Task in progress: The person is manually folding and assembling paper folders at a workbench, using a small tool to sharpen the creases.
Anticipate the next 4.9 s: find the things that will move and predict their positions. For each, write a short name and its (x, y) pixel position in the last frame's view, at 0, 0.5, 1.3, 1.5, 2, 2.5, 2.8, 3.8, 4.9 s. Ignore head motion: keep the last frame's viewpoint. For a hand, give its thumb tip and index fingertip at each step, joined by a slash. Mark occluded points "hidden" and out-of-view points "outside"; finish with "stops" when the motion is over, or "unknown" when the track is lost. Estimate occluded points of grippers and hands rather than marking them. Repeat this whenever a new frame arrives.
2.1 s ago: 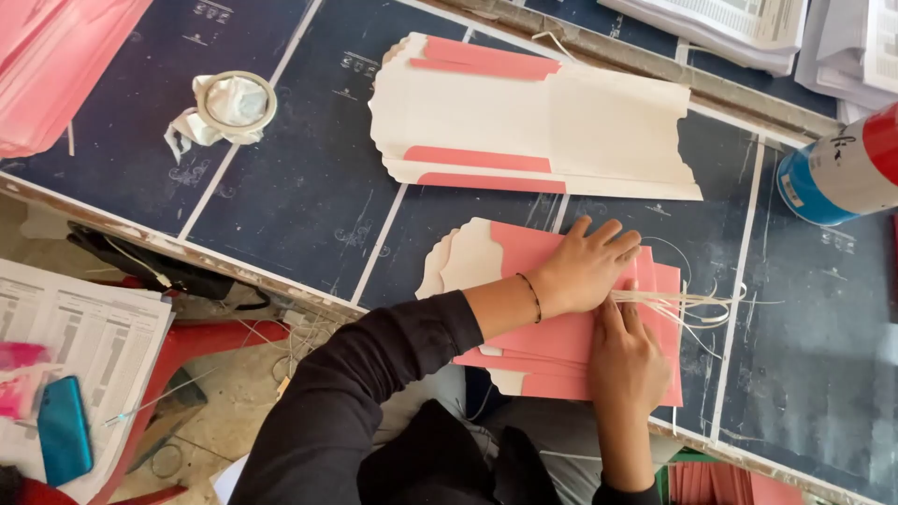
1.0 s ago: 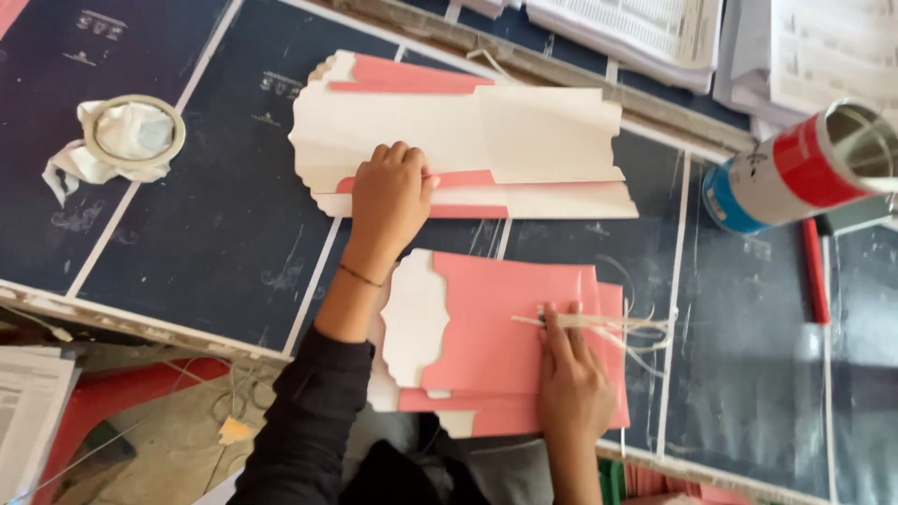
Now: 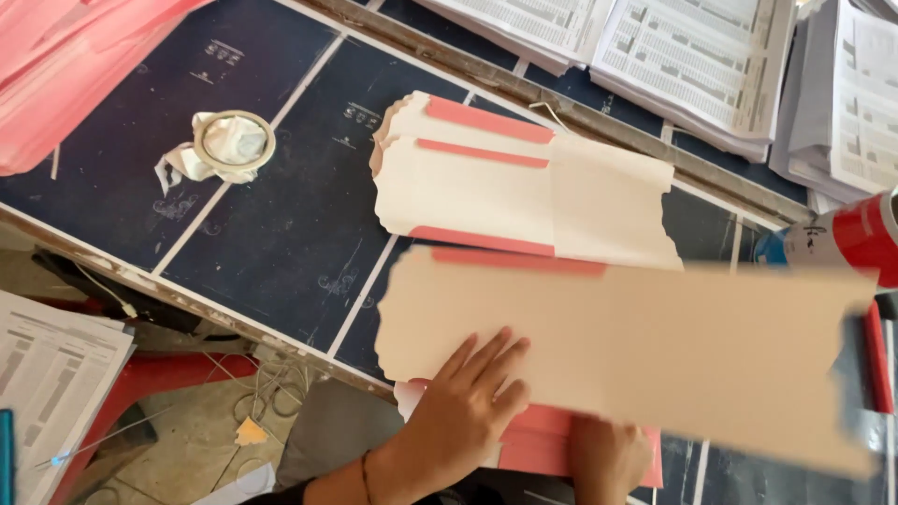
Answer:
pink and cream paper folder: (617, 351) (599, 385) (557, 356) (553, 355) (553, 358) (564, 352) (553, 344) (561, 354) (555, 353)
small metal blade tool: hidden hidden hidden hidden (594, 324) (634, 355) (593, 439) hidden (764, 448)
bunch of white tape backing strips: hidden hidden hidden (779, 442) (664, 354) (701, 354) (651, 441) outside hidden
left hand: (522, 395)/(512, 397) (542, 409)/(528, 377) (537, 400)/(549, 351) (535, 402)/(550, 354) (537, 405)/(549, 354) (534, 402)/(550, 351) (537, 400)/(551, 351) (544, 408)/(555, 357) (493, 398)/(498, 313)
right hand: (592, 434)/(586, 444) (657, 470)/(655, 464) outside (733, 429)/(735, 395) (597, 333)/(599, 318) (639, 368)/(631, 345) (618, 463)/(603, 428) outside (750, 432)/(732, 444)

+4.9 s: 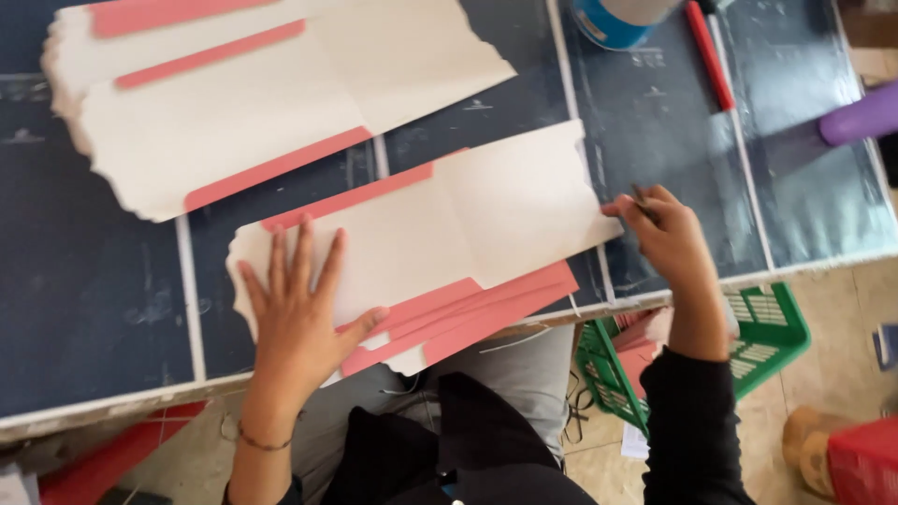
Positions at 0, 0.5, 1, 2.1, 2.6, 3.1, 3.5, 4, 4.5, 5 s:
pink and cream paper folder: (428, 231) (467, 221) (376, 254) (382, 253) (385, 255) (386, 255) (397, 247) hidden hidden hidden
pink and cream paper folder: (295, 98) (295, 98) (295, 98) (295, 98) (295, 98) (295, 98) (295, 98) (386, 219) (409, 236) (395, 235)
small metal blade tool: (641, 203) (556, 213) (465, 224) (451, 228) (453, 199) (451, 181) (543, 194) (602, 206) (454, 192) (438, 159)
left hand: (386, 312)/(341, 230) (425, 300)/(378, 226) (336, 267)/(353, 297) (370, 280)/(337, 235) (368, 280)/(371, 237) (366, 284)/(369, 239) (316, 175)/(299, 133) (359, 283)/(351, 287) (411, 296)/(400, 258) (408, 292)/(407, 240)
right hand: (626, 197)/(618, 215) (520, 210)/(506, 193) (472, 224)/(466, 183) (458, 228)/(465, 187) (450, 203)/(468, 193) (449, 190)/(462, 168) (521, 191)/(523, 175) (581, 212)/(597, 166) (461, 208)/(457, 187) (443, 175)/(436, 148)

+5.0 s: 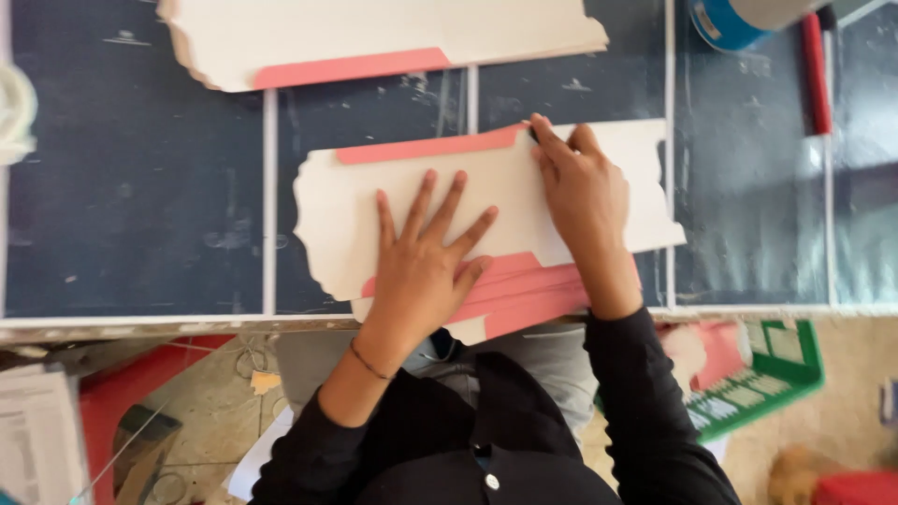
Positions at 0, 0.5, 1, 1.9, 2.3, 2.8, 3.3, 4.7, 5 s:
pink and cream paper folder: (484, 203) (479, 197) (478, 202) (491, 205) (494, 208) (563, 193) (470, 221) stops
small metal blade tool: (535, 135) (563, 245) (552, 264) hidden hidden hidden (537, 183) (527, 187) (525, 187)
left hand: (486, 262)/(495, 210) (478, 258)/(480, 204) (480, 250)/(483, 204) (447, 263)/(482, 216) (436, 271)/(408, 174) (485, 265)/(450, 178) (420, 206)/(433, 233) (441, 234)/(416, 244) (441, 237)/(414, 249)
right hand: (536, 151)/(534, 122) (576, 259)/(560, 228) (560, 274)/(548, 243) (617, 263)/(600, 233) (820, 189)/(807, 169) (688, 188)/(674, 154) (542, 194)/(532, 163) (533, 198)/(529, 166) (531, 199)/(527, 167)

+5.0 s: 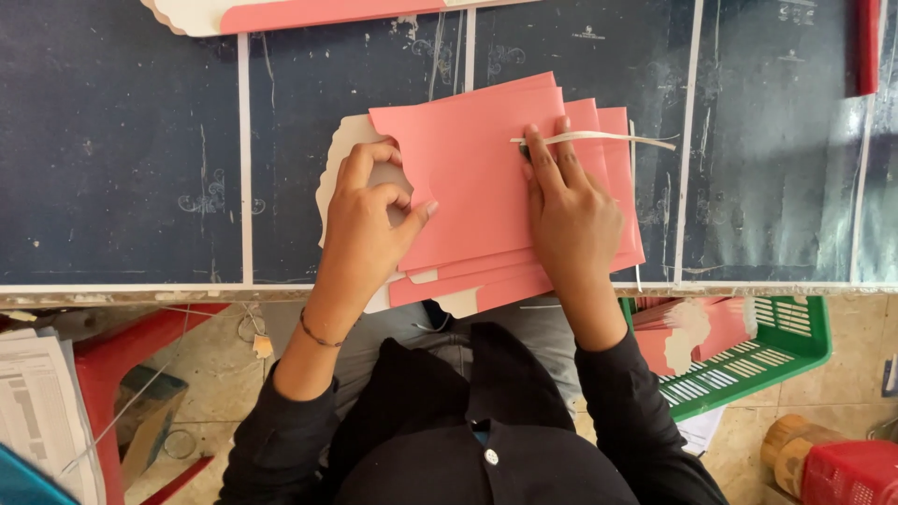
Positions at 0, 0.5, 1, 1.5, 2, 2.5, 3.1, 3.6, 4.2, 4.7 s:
pink and cream paper folder: (452, 182) (465, 195) (485, 210) (485, 210) hidden hidden hidden hidden hidden hidden
pink and cream paper folder: (330, 8) (330, 8) (330, 8) (415, 90) (481, 167) (471, 174) (457, 179) (465, 182) (477, 187) (558, 182)
small metal blade tool: (526, 151) (527, 157) (527, 151) (525, 153) (514, 130) (504, 107) (545, 251) (542, 256) hidden hidden
bunch of white tape backing strips: (592, 136) (606, 142) (599, 139) (598, 139) outside (612, 104) (612, 221) (611, 233) (888, 164) (753, 154)
left hand: (435, 205)/(405, 218) (491, 162)/(524, 128) (450, 31)/(472, 4) (431, 157)/(416, 158) (468, 252)/(457, 243) (463, 236)/(473, 190) (463, 235)/(472, 192) (463, 239)/(475, 195) (424, 254)/(396, 148) (493, 248)/(463, 152)
right hand: (533, 165)/(529, 128) (535, 169)/(533, 133) (536, 162)/(535, 133) (534, 168)/(535, 143) (811, 136)/(831, 99) (510, 124)/(505, 103) (557, 259)/(541, 224) (549, 270)/(539, 234) (817, 169)/(795, 150) (659, 172)/(652, 135)

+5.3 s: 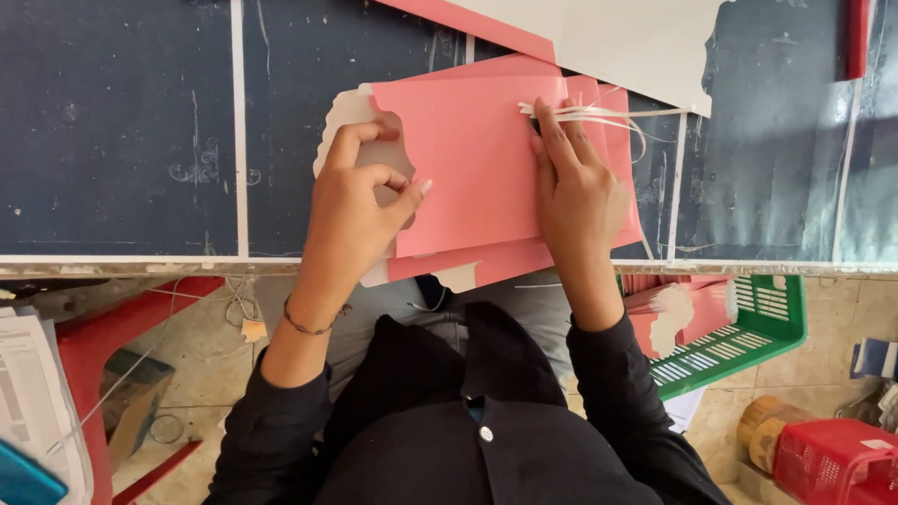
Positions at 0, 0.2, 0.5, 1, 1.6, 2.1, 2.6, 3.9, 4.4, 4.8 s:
pink and cream paper folder: (452, 168) (449, 169) (451, 170) (452, 166) (480, 195) hidden hidden hidden hidden hidden
pink and cream paper folder: (568, 28) (568, 28) (568, 28) (568, 28) (527, 50) (470, 147) (457, 147) (482, 149) (491, 152) (459, 167)
small metal blade tool: (536, 125) (532, 128) (530, 129) (524, 133) (525, 132) (875, 70) (512, 73) hidden (763, 133) (659, 137)
bunch of white tape backing strips: (589, 115) (587, 115) (585, 116) (589, 117) (593, 116) (600, 86) (608, 52) (740, 167) (738, 113) (632, 113)
left hand: (431, 183)/(410, 200) (424, 185)/(407, 201) (420, 182)/(404, 199) (420, 188)/(400, 144) (462, 121)/(451, 116) (466, 226)/(445, 219) (458, 202)/(470, 168) (429, 220)/(466, 188) (431, 228)/(392, 122) (473, 217)/(441, 132)
right hand: (538, 139)/(535, 103) (535, 140)/(533, 105) (535, 141)/(532, 106) (528, 141)/(531, 109) (533, 145)/(534, 130) (846, 77)/(876, 41) (526, 85)/(517, 53) (780, 156)/(765, 150) (776, 144)/(755, 116) (596, 163)/(592, 164)

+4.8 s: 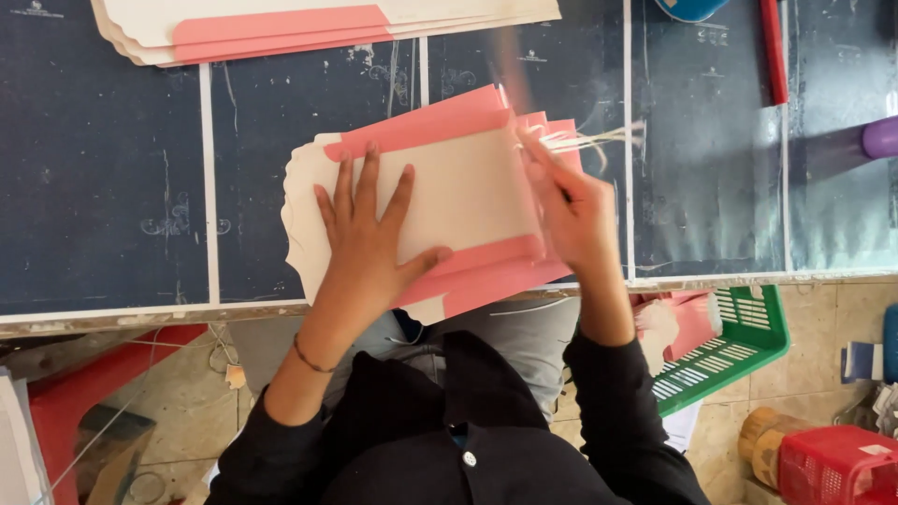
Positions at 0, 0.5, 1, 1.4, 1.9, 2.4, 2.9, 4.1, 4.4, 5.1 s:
pink and cream paper folder: (323, 17) (323, 17) (323, 17) (323, 17) (323, 17) (323, 17) (316, 2) (423, 191) (426, 183) (432, 178)
small metal blade tool: (607, 162) (483, 172) (481, 174) (481, 174) (476, 174) (477, 174) (478, 174) (494, 101) (474, 123) (518, 253)
bunch of white tape backing strips: (589, 140) (538, 153) (533, 156) (534, 157) (534, 157) (550, 157) (536, 157) (566, 89) (573, 116) (577, 220)
left hand: (441, 246)/(406, 168) (393, 219)/(374, 235) (387, 214)/(370, 234) (385, 213)/(369, 230) (384, 218)/(362, 214) (491, 120)/(496, 127) (336, 40)/(324, 41) (439, 238)/(449, 198) stops
right hand: (561, 187)/(558, 189) (486, 179)/(474, 149) (487, 180)/(476, 148) (486, 179)/(475, 146) (482, 179)/(473, 149) (491, 187)/(484, 167) (486, 179)/(479, 153) (498, 117)/(488, 88) (483, 134)/(477, 106) (525, 259)/(511, 228)

